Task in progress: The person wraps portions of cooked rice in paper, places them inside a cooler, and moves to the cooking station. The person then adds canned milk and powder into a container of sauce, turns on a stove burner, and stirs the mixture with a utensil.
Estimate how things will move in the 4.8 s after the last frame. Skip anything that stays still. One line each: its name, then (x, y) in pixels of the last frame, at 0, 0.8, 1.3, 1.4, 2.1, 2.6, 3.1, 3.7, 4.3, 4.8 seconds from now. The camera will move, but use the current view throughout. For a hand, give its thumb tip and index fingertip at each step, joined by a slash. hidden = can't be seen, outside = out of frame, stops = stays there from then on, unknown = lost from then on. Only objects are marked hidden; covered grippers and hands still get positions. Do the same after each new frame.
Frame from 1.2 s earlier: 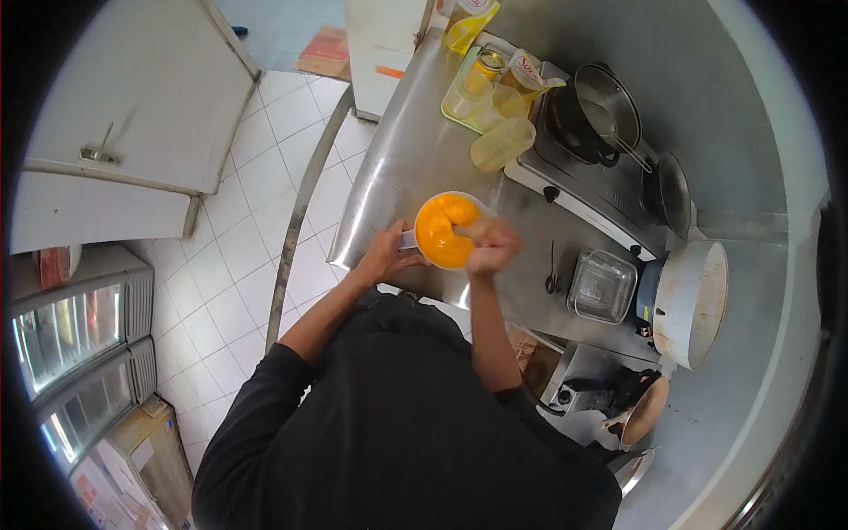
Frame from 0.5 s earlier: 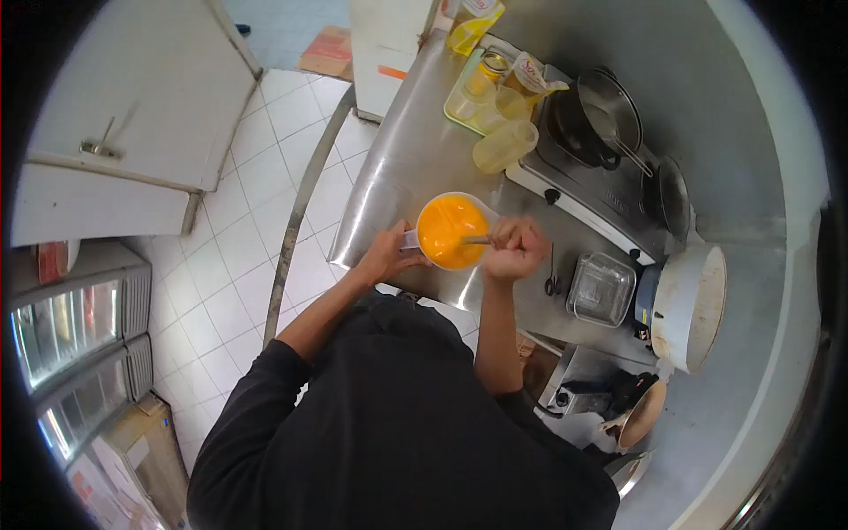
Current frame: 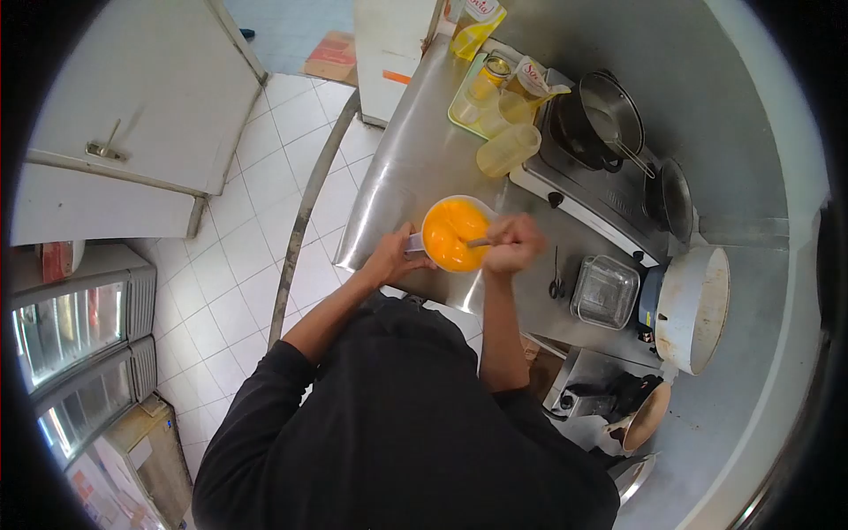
right hand: (529, 230)/(506, 247) (523, 227)/(501, 239) (536, 228)/(516, 245) (516, 232)/(500, 244) (522, 230)/(504, 246) (532, 225)/(517, 244) (534, 229)/(512, 244) (516, 232)/(498, 248) (520, 230)/(506, 249) (506, 227)/(496, 246)

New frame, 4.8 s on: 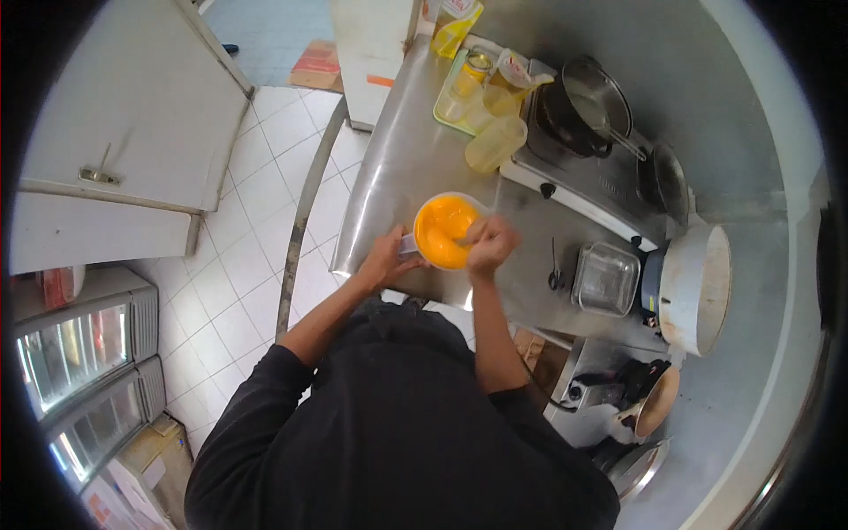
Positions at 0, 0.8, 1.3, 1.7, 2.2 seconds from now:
metal stirring utensil: (465, 240) (464, 237) (464, 240) (484, 237) (475, 240)
left hand: (429, 258)/(408, 232) (428, 264)/(409, 240) (429, 263)/(409, 239) (426, 263)/(407, 238) (403, 226)/(410, 246)
right hand: (497, 221)/(488, 240) (494, 228)/(483, 244) (508, 227)/(490, 244) (541, 238)/(516, 251) (512, 225)/(499, 245)

